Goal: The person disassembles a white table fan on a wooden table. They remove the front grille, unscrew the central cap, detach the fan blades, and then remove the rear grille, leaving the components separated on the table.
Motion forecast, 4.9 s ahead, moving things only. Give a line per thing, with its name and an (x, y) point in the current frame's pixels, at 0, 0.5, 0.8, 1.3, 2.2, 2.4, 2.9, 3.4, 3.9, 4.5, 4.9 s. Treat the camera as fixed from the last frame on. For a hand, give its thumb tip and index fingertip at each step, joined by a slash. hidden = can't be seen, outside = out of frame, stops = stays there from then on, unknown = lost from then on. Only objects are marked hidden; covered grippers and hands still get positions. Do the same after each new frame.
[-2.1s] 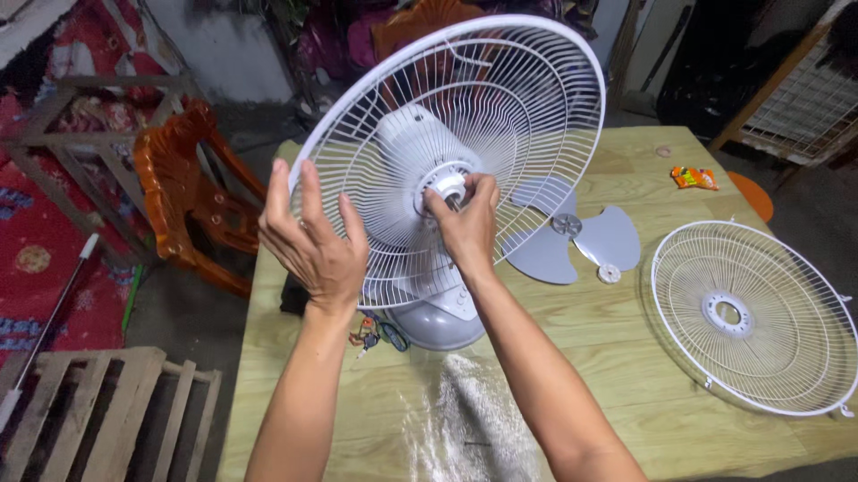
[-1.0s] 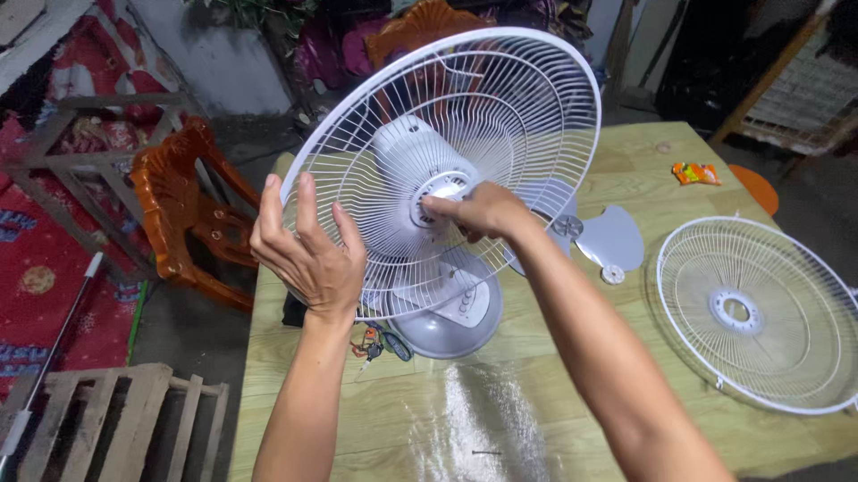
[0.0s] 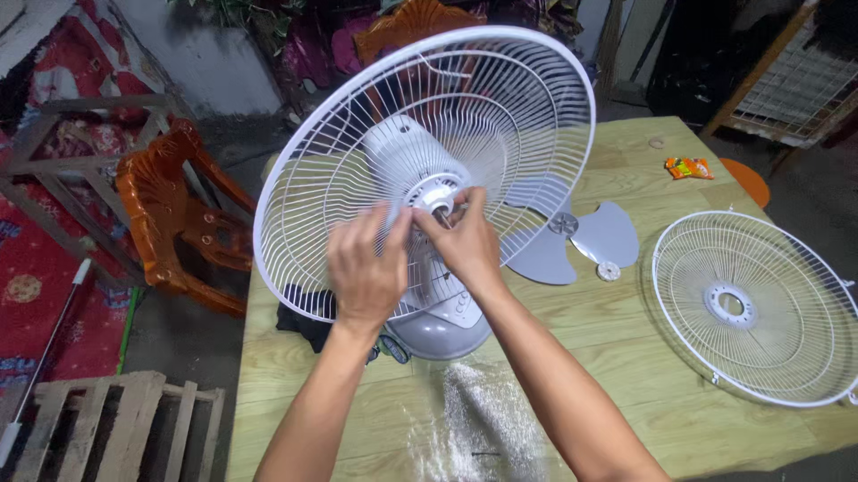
left hand: (394, 237)/(399, 205) (421, 229)/(427, 199) (424, 221)/(430, 198) (430, 220)/(430, 202) (426, 211)/(420, 213) (426, 217)/(422, 213) (436, 221)/(429, 215) (431, 219)/(446, 187) (429, 220)/(436, 198) (440, 225)/(426, 211) (437, 224)/(423, 212)
right hand: (420, 215)/(460, 205) (422, 209)/(458, 197) (423, 210)/(458, 195) (423, 217)/(456, 197) (425, 216)/(446, 197) (425, 219)/(444, 198) (430, 225)/(451, 198) (422, 232)/(453, 208) (421, 234)/(454, 208) (448, 234)/(446, 199) (450, 221)/(458, 225)

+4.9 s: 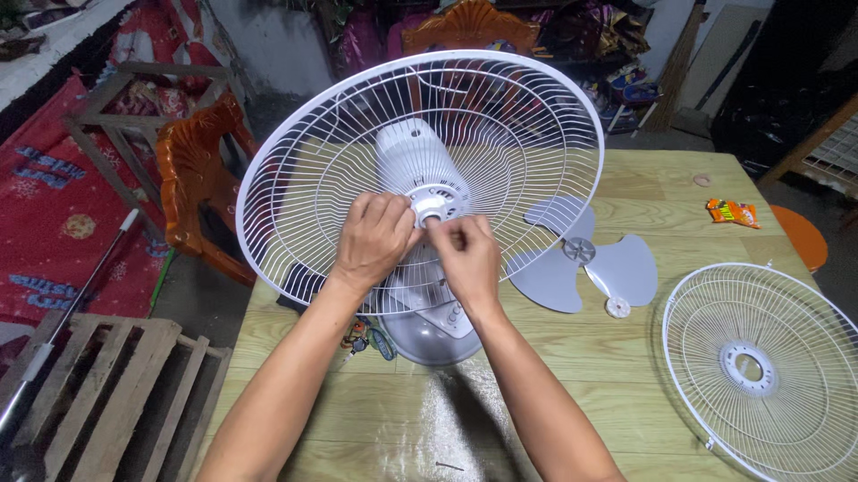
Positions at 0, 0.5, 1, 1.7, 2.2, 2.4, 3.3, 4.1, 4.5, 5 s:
left hand: (419, 228)/(406, 214) (417, 228)/(405, 213) (420, 232)/(409, 212) (409, 229)/(407, 210) (413, 230)/(426, 198) (416, 228)/(423, 200) (408, 231)/(418, 195) (424, 239)/(407, 238) (420, 237)/(423, 199) (416, 233)/(408, 218)
right hand: (436, 226)/(445, 232) (433, 217)/(434, 223) (445, 233)/(459, 208) (415, 230)/(445, 196) (436, 230)/(444, 198) (439, 228)/(442, 198) (413, 241)/(455, 211) (446, 229)/(442, 198) (453, 227)/(457, 204) (453, 223)/(450, 201)

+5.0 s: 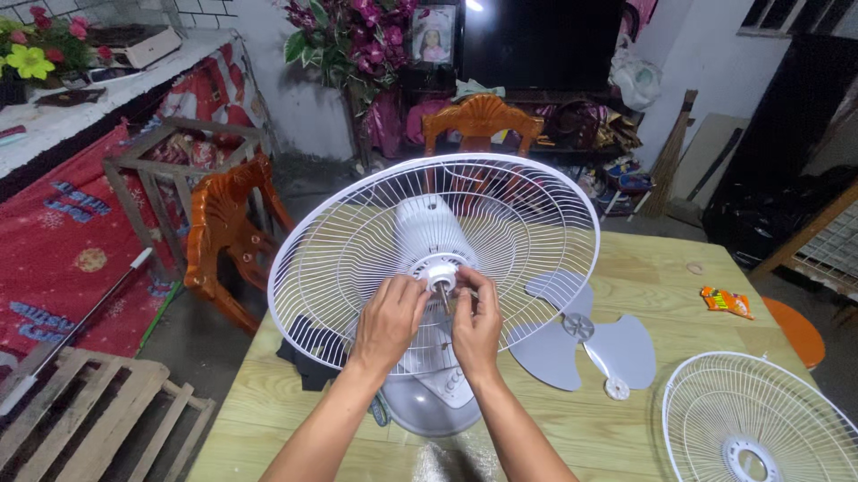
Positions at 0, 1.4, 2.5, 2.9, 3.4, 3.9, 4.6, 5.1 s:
left hand: (428, 297)/(422, 282) (430, 305)/(428, 274) (427, 298)/(434, 262) (425, 301)/(430, 271) (423, 300)/(424, 281) (338, 216)/(327, 182) (325, 213)/(330, 185) (323, 206)/(326, 183)
right hand: (463, 290)/(461, 270) (468, 281)/(467, 260) (478, 286)/(467, 280) (473, 285)/(463, 277) (457, 288)/(459, 275) (417, 285)/(460, 272) (431, 277)/(466, 278) (425, 295)/(449, 268)

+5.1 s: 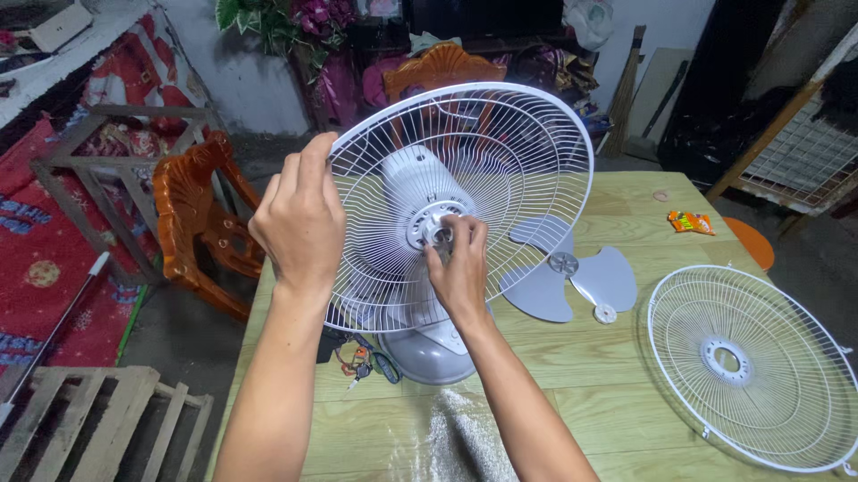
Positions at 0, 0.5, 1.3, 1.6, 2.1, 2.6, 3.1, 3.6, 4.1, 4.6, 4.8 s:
left hand: (325, 160)/(326, 134) (335, 167)/(336, 150) (334, 166)/(334, 155) (335, 167)/(334, 155) (336, 166)/(335, 155) (335, 166)/(333, 156) (335, 168)/(336, 156) stops
right hand: (428, 246)/(450, 216) (439, 248)/(455, 216) (426, 240)/(459, 220) (435, 246)/(444, 218) (429, 227)/(457, 229) (424, 231)/(461, 220) (426, 242)/(450, 220) (430, 229)/(465, 225) (422, 236)/(454, 214) (434, 227)/(459, 225) (440, 216)/(456, 228)

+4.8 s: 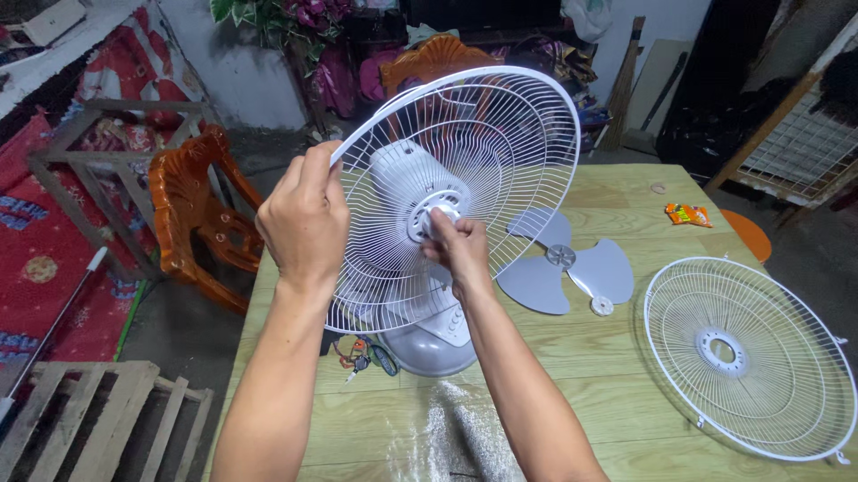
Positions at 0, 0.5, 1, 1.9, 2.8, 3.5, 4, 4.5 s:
right hand: (437, 211)/(454, 223) (425, 234)/(447, 211) (420, 232)/(461, 213) (420, 227)/(460, 205) (427, 223)/(456, 219) (434, 243)/(443, 214) (427, 233)/(455, 209) (439, 216)/(454, 221)

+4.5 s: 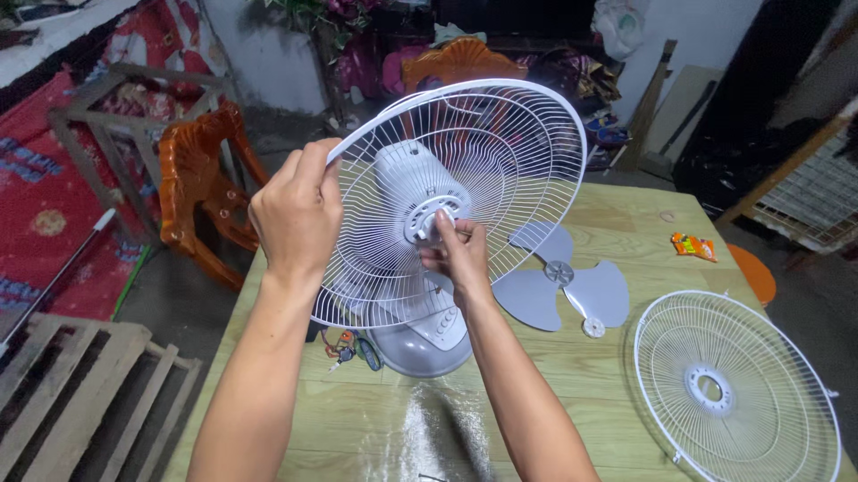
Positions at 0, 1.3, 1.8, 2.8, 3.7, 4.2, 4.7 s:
right hand: (439, 217)/(454, 224) (430, 244)/(441, 213) (431, 227)/(453, 230) (432, 224)/(454, 213) (428, 241)/(440, 220) (445, 224)/(458, 228) (430, 246)/(450, 214)

